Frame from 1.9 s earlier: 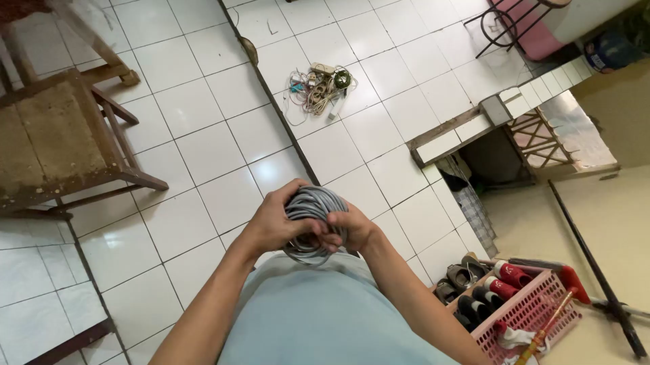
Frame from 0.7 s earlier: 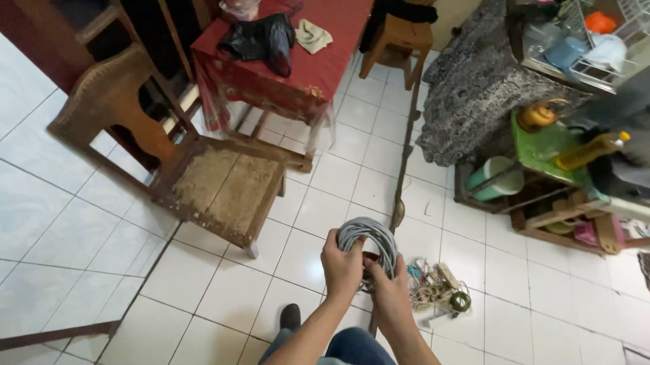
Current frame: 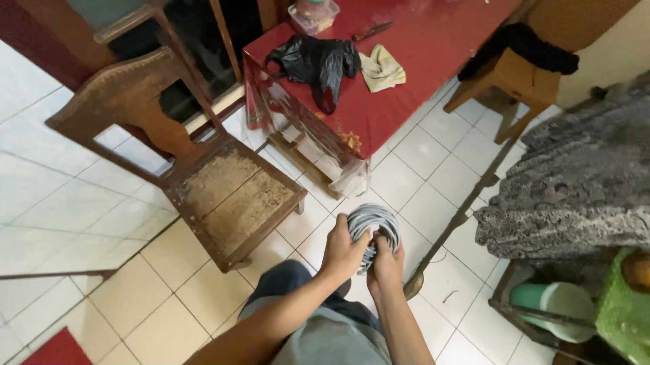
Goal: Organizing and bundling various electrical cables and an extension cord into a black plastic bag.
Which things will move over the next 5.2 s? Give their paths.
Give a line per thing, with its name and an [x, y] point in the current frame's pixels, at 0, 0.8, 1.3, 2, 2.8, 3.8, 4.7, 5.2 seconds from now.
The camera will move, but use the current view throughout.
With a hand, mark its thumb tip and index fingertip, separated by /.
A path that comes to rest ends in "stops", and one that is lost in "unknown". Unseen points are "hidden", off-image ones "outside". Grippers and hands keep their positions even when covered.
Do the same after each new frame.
coiled gray cable: [372, 233] [368, 108] [351, 112] [373, 81] [374, 79] [411, 72] [407, 74] [421, 73]
black plastic bag: [317, 65] [317, 65] [328, 59] [327, 22] stops
left hand: [369, 229]/[353, 223] [339, 100]/[336, 108] [294, 52]/[283, 56] [370, 69]/[363, 66] [368, 65]/[366, 58] [381, 74]/[383, 74] [406, 83]/[405, 78] [407, 72]/[409, 81]
right hand: [377, 234]/[380, 227] [373, 103]/[369, 101] [354, 105]/[345, 100] [379, 81]/[371, 79] [380, 85]/[377, 78] [420, 79]/[418, 73] [412, 78]/[417, 70] [426, 88]/[435, 74]

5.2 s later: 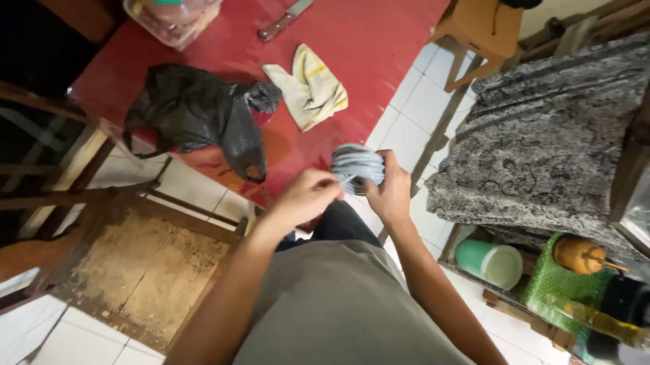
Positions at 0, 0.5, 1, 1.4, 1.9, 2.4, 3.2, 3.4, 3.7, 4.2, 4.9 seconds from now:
coiled gray cable: [357, 167] [344, 206] [323, 228] [352, 182] [337, 184] [318, 174] [305, 179] [297, 182] [287, 190] [277, 222] [253, 192]
black plastic bag: [201, 116] [201, 116] [201, 116] [201, 116] [201, 116] [201, 116] [201, 116] [201, 116] [201, 116] [201, 116] [186, 118]
left hand: [337, 185]/[342, 192] [293, 164]/[297, 161] [322, 185]/[320, 190] [336, 200]/[339, 177] [312, 206]/[321, 197] [314, 203]/[315, 177] [304, 191]/[309, 194] [298, 197]/[297, 197] [283, 201]/[285, 202] [260, 189]/[265, 181] [157, 140]/[144, 137]
right hand: [367, 176]/[376, 156] [353, 202]/[352, 185] [337, 223]/[320, 203] [363, 175]/[369, 156] [343, 183]/[336, 175] [330, 177]/[331, 155] [321, 182]/[314, 161] [318, 180]/[305, 161] [303, 183]/[294, 166] [271, 208]/[267, 184] [242, 167]/[239, 167]

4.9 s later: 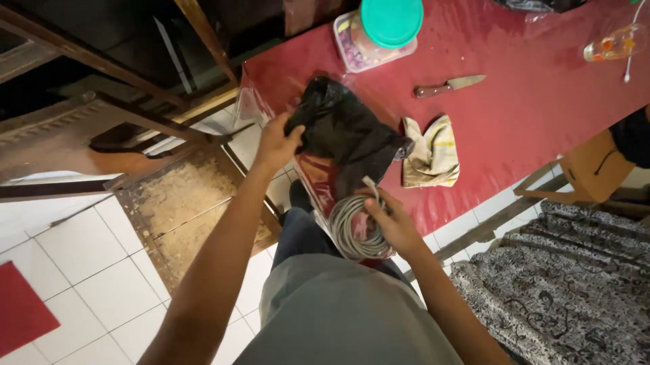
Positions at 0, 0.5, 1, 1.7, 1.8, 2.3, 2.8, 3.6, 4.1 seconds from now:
coiled gray cable: [361, 226] [359, 218] [444, 201] [439, 192] [438, 190] [434, 182] [424, 165] [450, 155] [448, 147]
black plastic bag: [345, 132] [403, 165] [455, 206] [454, 214] [459, 212] [449, 202] [433, 174] [446, 155] [442, 146]
left hand: [305, 131]/[295, 121] [352, 170]/[358, 175] [422, 235]/[432, 233] [448, 202]/[462, 200] [443, 196]/[464, 195] [414, 196]/[441, 195] [414, 156]/[422, 149] [418, 126]/[427, 95] [416, 121]/[417, 94]
right hand: [366, 202]/[359, 195] [369, 184]/[342, 181] [451, 193]/[440, 200] [411, 207]/[418, 190] [422, 211]/[423, 200] [431, 203]/[448, 181] [420, 176]/[440, 160] [475, 160]/[467, 159] [480, 141]/[469, 138]

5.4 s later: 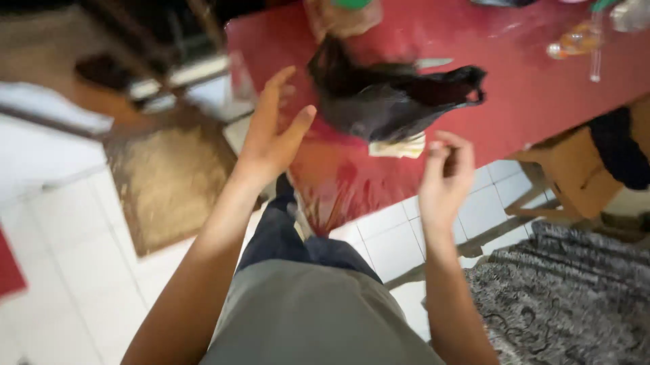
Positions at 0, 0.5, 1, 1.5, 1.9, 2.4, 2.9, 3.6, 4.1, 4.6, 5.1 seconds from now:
left hand: [312, 110]/[293, 65] [162, 299]/[146, 286] outside outside outside outside outside outside outside outside outside
right hand: [435, 140]/[436, 134] [216, 231]/[205, 203] outside outside outside outside outside outside outside outside outside

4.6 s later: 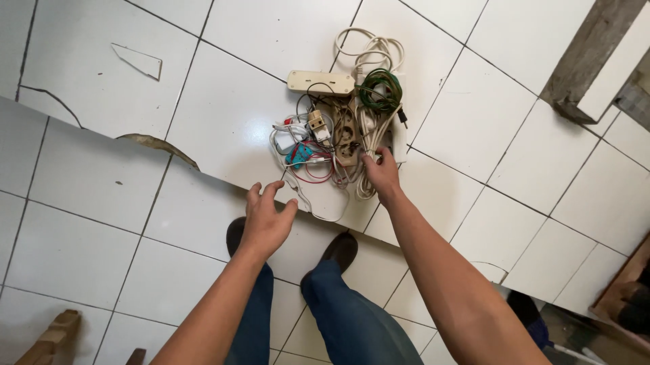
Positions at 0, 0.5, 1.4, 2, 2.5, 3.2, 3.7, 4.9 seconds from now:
beige power strip with bundled cord: [364, 144] [368, 150] [364, 168] [367, 228] outside outside outside outside
left hand: [295, 202]/[280, 182] [303, 203]/[294, 190] [337, 202]/[332, 185] outside unknown
right hand: [364, 156]/[372, 152] [371, 164]/[377, 159] [358, 185]/[374, 175] outside unknown

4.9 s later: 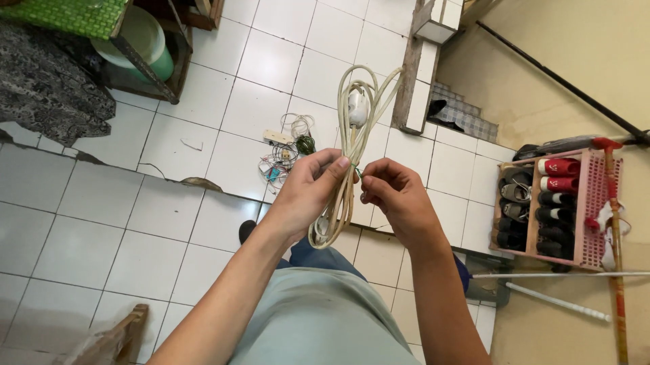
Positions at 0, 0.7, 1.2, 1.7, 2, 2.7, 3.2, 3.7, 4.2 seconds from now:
right hand: [368, 180]/[365, 177] [363, 176]/[365, 172] [367, 173]/[361, 168] [372, 172]/[364, 177] [373, 171]/[367, 174] [370, 171]/[367, 171] [377, 171]/[379, 170] [373, 174]/[372, 172] [369, 180]/[369, 170]

